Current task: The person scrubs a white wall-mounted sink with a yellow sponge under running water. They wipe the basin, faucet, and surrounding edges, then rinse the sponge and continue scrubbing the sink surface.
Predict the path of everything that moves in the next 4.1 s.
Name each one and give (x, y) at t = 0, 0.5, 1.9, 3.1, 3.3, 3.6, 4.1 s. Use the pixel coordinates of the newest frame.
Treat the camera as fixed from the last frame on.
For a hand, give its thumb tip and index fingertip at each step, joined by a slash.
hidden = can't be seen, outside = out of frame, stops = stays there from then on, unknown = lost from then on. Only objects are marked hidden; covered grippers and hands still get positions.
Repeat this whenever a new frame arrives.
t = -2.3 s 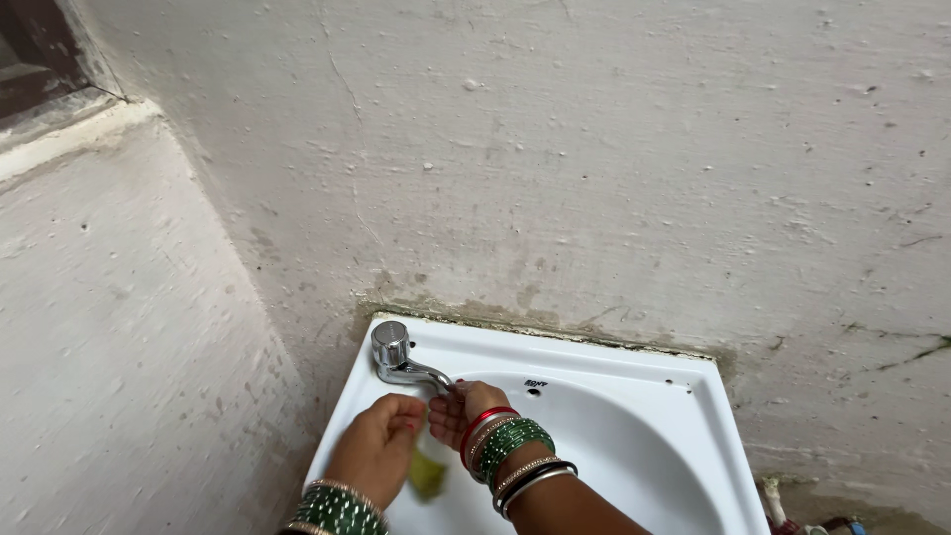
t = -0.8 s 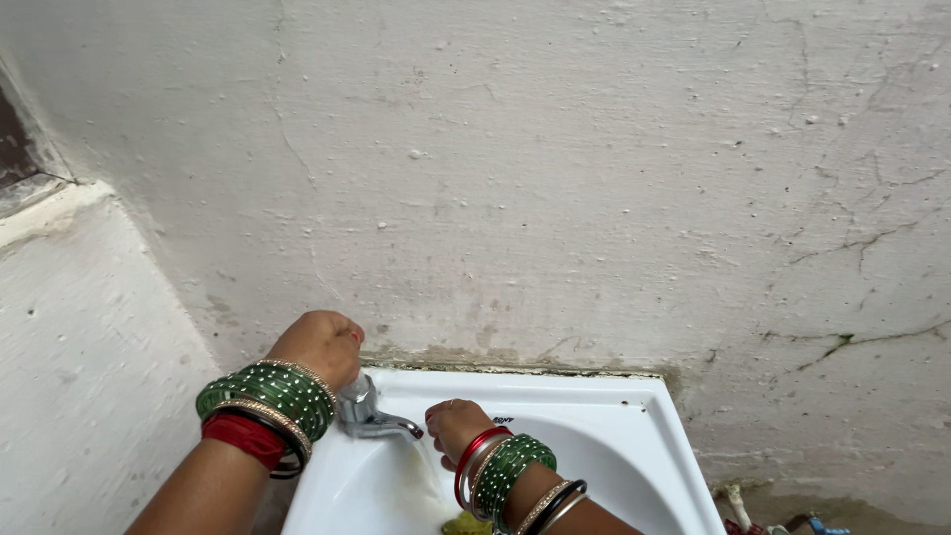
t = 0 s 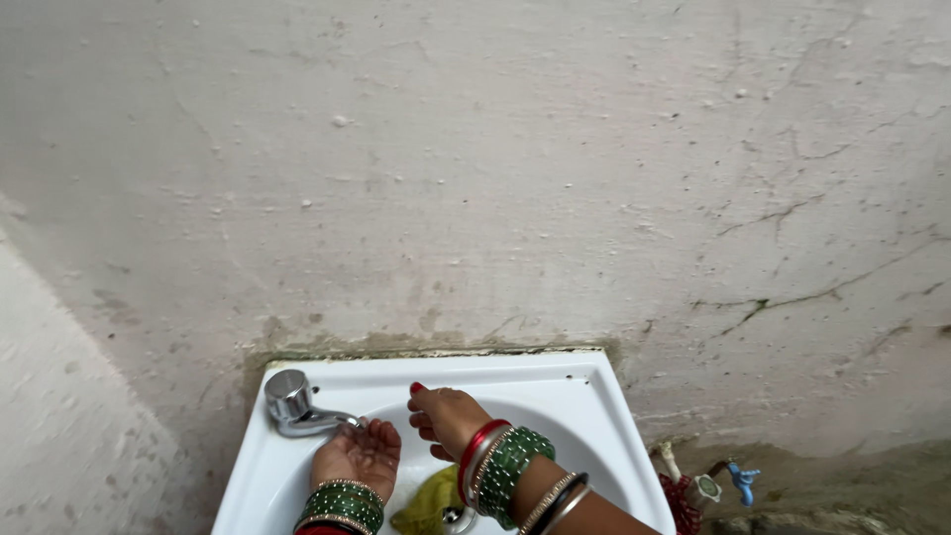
left hand: (349, 426)/(364, 424) (384, 361)/(403, 351) (397, 399)/(414, 393) (556, 422)/(515, 381) (443, 417)/(397, 373) (387, 436)/(391, 423) (367, 424)/(375, 416)
right hand: (415, 387)/(410, 408) (466, 388)/(458, 404) (572, 475)/(564, 405) (594, 464)/(601, 401) (598, 463)/(605, 400) (596, 461)/(603, 399) (584, 459)/(592, 391)

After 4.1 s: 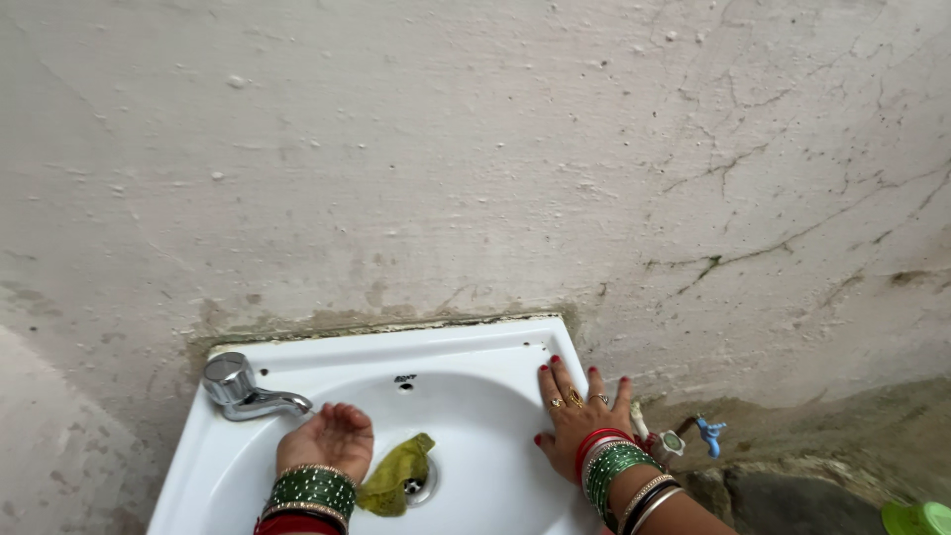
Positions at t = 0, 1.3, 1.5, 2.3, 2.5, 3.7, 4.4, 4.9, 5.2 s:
left hand: (321, 413)/(328, 404) (273, 372)/(268, 376) (271, 372)/(268, 375) (275, 367)/(270, 369) (282, 395)/(277, 381) (277, 368)/(272, 371) (293, 361)/(269, 387) (270, 402)/(242, 399) (279, 452)/(281, 442)
right hand: (539, 437)/(549, 368) (269, 425)/(304, 414) (269, 425)/(308, 412) (270, 424)/(305, 413) (270, 420)/(304, 412) (269, 425)/(305, 412) (269, 429)/(315, 413) (279, 410)/(306, 422) (373, 421)/(368, 444)

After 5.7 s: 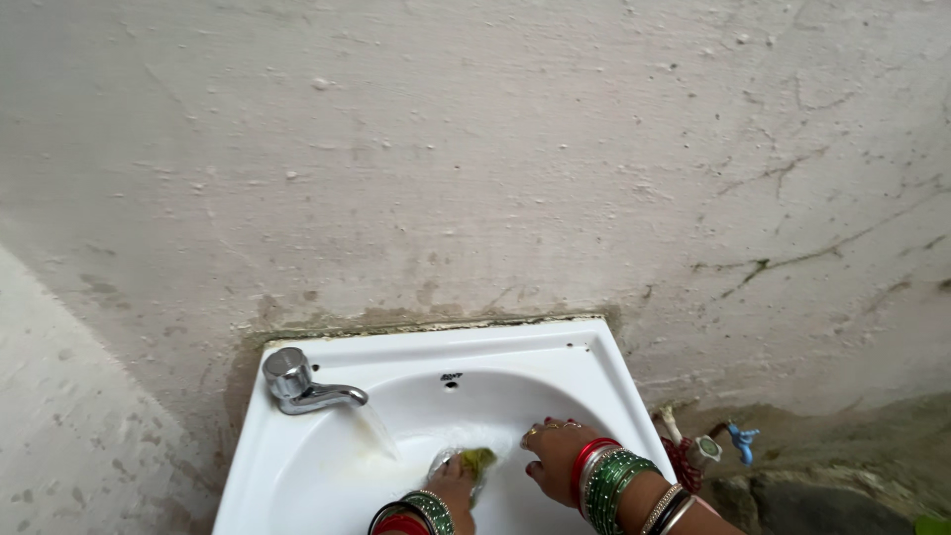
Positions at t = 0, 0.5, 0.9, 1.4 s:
yellow-green sponge cloth: (474, 462) (468, 442) (463, 425) (538, 461)
left hand: (464, 517)/(468, 472) (430, 501)/(428, 498) (463, 452)/(470, 427) (522, 504)/(525, 461)
right hand: (533, 468)/(529, 445) (561, 474)/(548, 417) (571, 469)/(551, 417) (567, 463)/(542, 413)

